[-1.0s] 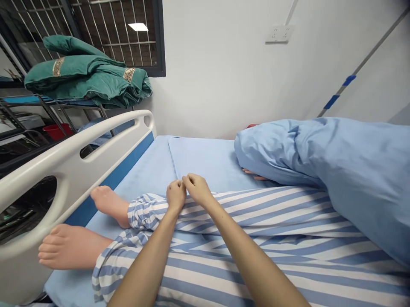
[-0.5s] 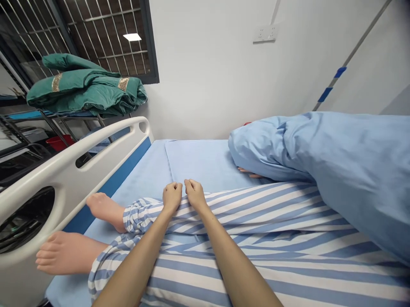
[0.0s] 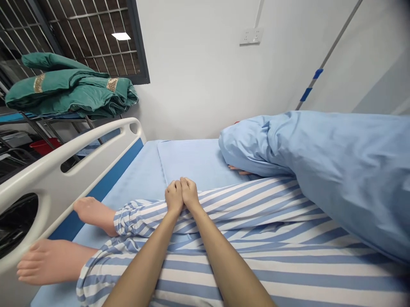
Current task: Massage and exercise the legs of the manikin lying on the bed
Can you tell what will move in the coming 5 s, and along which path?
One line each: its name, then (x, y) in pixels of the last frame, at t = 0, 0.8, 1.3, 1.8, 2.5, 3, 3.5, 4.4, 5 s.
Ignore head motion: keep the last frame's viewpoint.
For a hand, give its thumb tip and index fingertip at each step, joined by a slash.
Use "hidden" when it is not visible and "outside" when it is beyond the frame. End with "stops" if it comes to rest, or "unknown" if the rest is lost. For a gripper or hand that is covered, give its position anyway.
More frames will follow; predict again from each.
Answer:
left hand: (180, 182)/(182, 191) (185, 184)/(187, 192) (194, 180)/(195, 186) (195, 181)/(197, 185) (205, 174)/(210, 181) (209, 178)/(213, 184) (211, 179)/(214, 187) (221, 176)/(225, 180) (222, 175)/(226, 183)
right hand: (182, 179)/(184, 188) (194, 177)/(194, 188) (198, 176)/(199, 185) (200, 177)/(202, 185) (213, 172)/(213, 181) (211, 172)/(214, 181) (221, 173)/(223, 184) (225, 169)/(227, 179) (230, 171)/(232, 182)

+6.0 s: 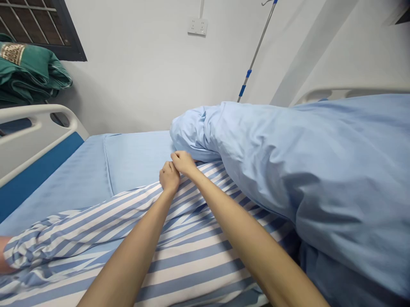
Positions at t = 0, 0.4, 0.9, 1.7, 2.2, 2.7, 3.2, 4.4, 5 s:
left hand: (171, 163)/(176, 169) (172, 164)/(176, 170) (180, 153)/(186, 158) (188, 160)/(190, 164) (81, 192)/(83, 199) (78, 198)/(84, 205) (75, 198)/(82, 203) (92, 194)/(99, 196) (89, 188)/(96, 195)
right hand: (173, 154)/(176, 163) (180, 157)/(182, 166) (187, 152)/(188, 160) (198, 153)/(196, 160) (197, 154)/(195, 161) (177, 161)/(177, 167) (76, 198)/(79, 208) (84, 182)/(91, 193) (101, 182)/(105, 195)

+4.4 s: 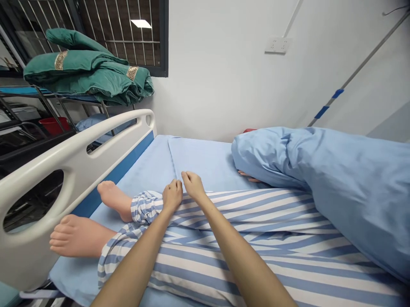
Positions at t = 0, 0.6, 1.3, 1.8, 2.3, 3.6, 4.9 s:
left hand: (179, 183)/(180, 187) (180, 178)/(182, 185) (192, 179)/(194, 185) (194, 181)/(195, 187) (203, 174)/(206, 180) (219, 174)/(220, 181) (225, 178)/(224, 185)
right hand: (183, 173)/(186, 183) (192, 177)/(193, 188) (197, 175)/(196, 185) (205, 177)/(205, 188) (212, 175)/(207, 184) (229, 174)/(226, 184) (236, 175)/(232, 184)

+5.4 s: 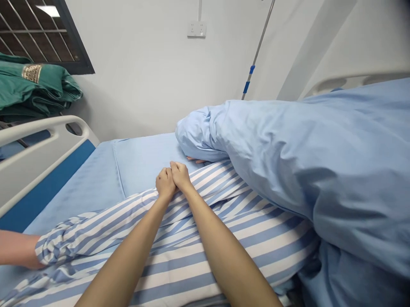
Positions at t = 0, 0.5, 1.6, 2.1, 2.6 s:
left hand: (170, 170)/(173, 177) (170, 171)/(174, 176) (185, 163)/(190, 169) (188, 163)/(192, 169) unknown
right hand: (173, 162)/(174, 172) (175, 159)/(178, 170) (189, 157)/(190, 166) (193, 159)/(193, 167) (203, 151)/(202, 160)

